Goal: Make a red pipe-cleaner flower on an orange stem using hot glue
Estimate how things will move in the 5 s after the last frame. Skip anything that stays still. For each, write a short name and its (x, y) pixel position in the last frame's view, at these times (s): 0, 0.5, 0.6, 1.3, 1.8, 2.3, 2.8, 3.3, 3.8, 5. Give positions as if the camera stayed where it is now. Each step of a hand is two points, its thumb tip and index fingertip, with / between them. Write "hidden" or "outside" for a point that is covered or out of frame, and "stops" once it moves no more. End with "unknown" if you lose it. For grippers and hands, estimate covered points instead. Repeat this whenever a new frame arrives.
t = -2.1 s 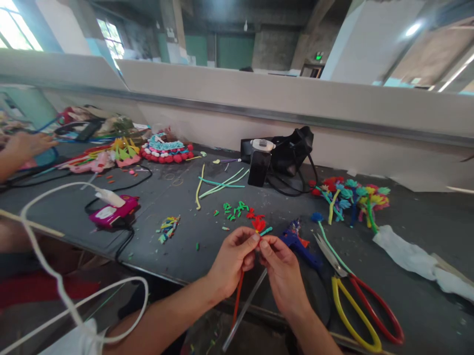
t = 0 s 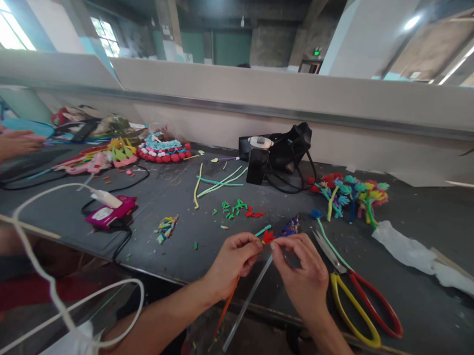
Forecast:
right hand: (277, 246)/(275, 249) (278, 245)/(275, 249) (278, 244)/(276, 249) (283, 245)/(283, 240) (276, 249)/(276, 246) (278, 247)/(280, 247) (279, 248)/(279, 250) (281, 249)/(279, 254) (280, 249)/(280, 254) (278, 250)/(275, 247)

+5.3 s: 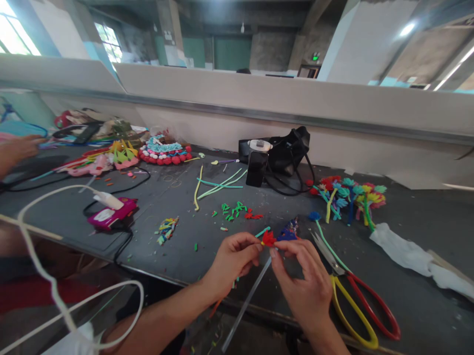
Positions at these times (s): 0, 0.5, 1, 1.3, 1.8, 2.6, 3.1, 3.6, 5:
red pipe-cleaner flower with orange stem: (267, 240) (267, 240) (267, 240) (267, 242) (267, 241) (264, 235) (257, 228) (233, 211) (236, 215)
left hand: (265, 245)/(262, 251) (264, 246)/(261, 251) (265, 248)/(264, 253) (266, 249)/(264, 254) (266, 249)/(264, 254) (262, 242)/(261, 249) (257, 235)/(257, 243) (234, 217)/(235, 221) (235, 220)/(237, 224)
right hand: (275, 251)/(275, 250) (276, 251)/(275, 252) (277, 249)/(276, 251) (277, 248)/(276, 251) (276, 247)/(277, 250) (281, 252)/(280, 248) (282, 250)/(279, 246) (269, 216)/(268, 219) unknown

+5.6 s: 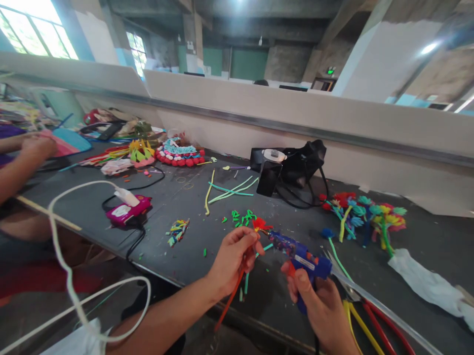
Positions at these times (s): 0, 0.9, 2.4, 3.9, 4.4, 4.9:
red pipe-cleaner flower with orange stem: (258, 227) (260, 228) (253, 221) (265, 228) (272, 237) (273, 237)
blue hot glue gun: (304, 259) (302, 262) (315, 261) (330, 268) stops
small red pipe-cleaner petal: hidden hidden hidden (284, 242) (271, 251) hidden
left hand: (259, 234)/(256, 240) (261, 235)/(258, 242) (252, 227)/(252, 232) (264, 237)/(263, 243) (273, 245)/(268, 253) (275, 247)/(269, 254)
right hand: (294, 271)/(286, 272) (290, 271)/(284, 283) (312, 264)/(321, 260) (283, 248)/(282, 249) (270, 254)/(273, 254) (274, 258)/(271, 252)

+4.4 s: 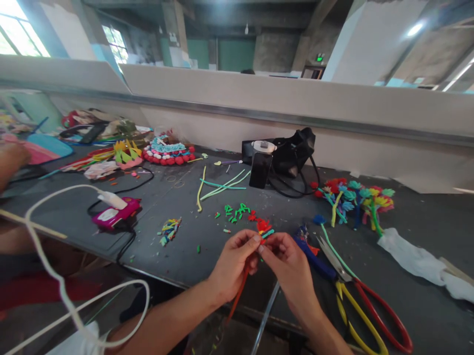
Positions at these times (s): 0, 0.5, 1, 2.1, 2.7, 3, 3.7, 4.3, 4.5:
red pipe-cleaner flower with orange stem: (262, 229) (263, 228) (265, 231) (268, 236) (270, 237) (270, 237) (267, 234) (270, 241) (270, 242)
left hand: (262, 237)/(258, 245) (263, 238)/(259, 246) (265, 240)/(260, 247) (266, 243)/(264, 247) (267, 245)/(265, 247) (268, 247)/(266, 249) (264, 241)/(262, 249) (269, 247)/(267, 253) (269, 249)/(268, 253)
right hand: (261, 246)/(264, 245) (264, 249)/(261, 244) (268, 250)/(268, 254) (280, 245)/(277, 244) (280, 244)/(278, 244) (280, 243)/(279, 244) (291, 243)/(290, 237) (281, 245)/(278, 243) (282, 244)/(279, 244)

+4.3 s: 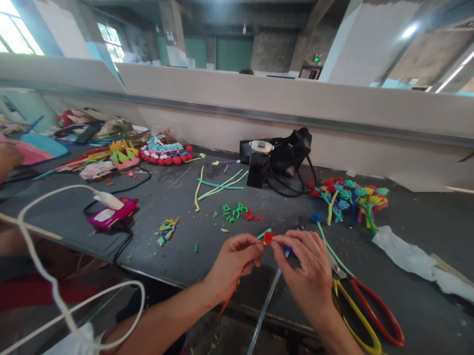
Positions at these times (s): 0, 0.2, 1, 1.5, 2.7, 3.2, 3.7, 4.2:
red pipe-cleaner flower with orange stem: (267, 240) (267, 241) (245, 218) (244, 216) (255, 225) (254, 224) (242, 214) (237, 211)
left hand: (266, 246)/(264, 252) (266, 248)/(264, 252) (244, 227)/(247, 231) (243, 225)/(246, 230) (255, 233)/(250, 244) (254, 234)/(250, 243) (242, 222)/(244, 228) (238, 219)/(239, 225)
right hand: (278, 243)/(275, 242) (278, 243)/(275, 243) (265, 218)/(261, 218) (266, 222)/(264, 226) (262, 249)/(262, 249) (269, 247)/(265, 248) (271, 222)/(269, 227) (259, 220)/(259, 226)

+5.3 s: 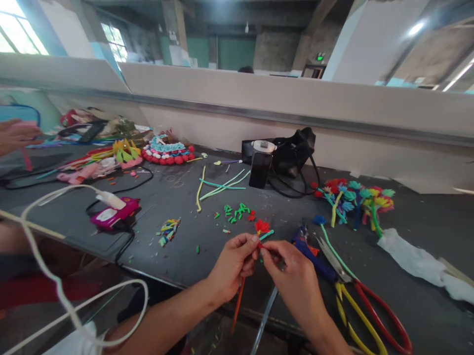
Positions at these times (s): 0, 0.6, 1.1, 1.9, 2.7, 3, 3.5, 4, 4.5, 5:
red pipe-cleaner flower with orange stem: (261, 229) (267, 236) (269, 238) (271, 241) (271, 239) (271, 240) (273, 240) (259, 232) stops
left hand: (260, 237)/(254, 250) (263, 242)/(260, 250) (266, 245)/(264, 250) (268, 249)/(266, 252) (265, 248)/(264, 251) (267, 249)/(265, 251) (270, 251)/(269, 252) (260, 246)/(255, 244) (261, 247)/(256, 245) (262, 244)/(263, 244)
right hand: (266, 251)/(262, 253) (278, 247)/(274, 249) (280, 246)/(277, 249) (281, 246)/(281, 252) (283, 245)/(282, 240) (282, 246)/(279, 240) (284, 247)/(280, 249) (282, 253)/(280, 249) (254, 260)/(251, 264) (258, 260)/(256, 269)

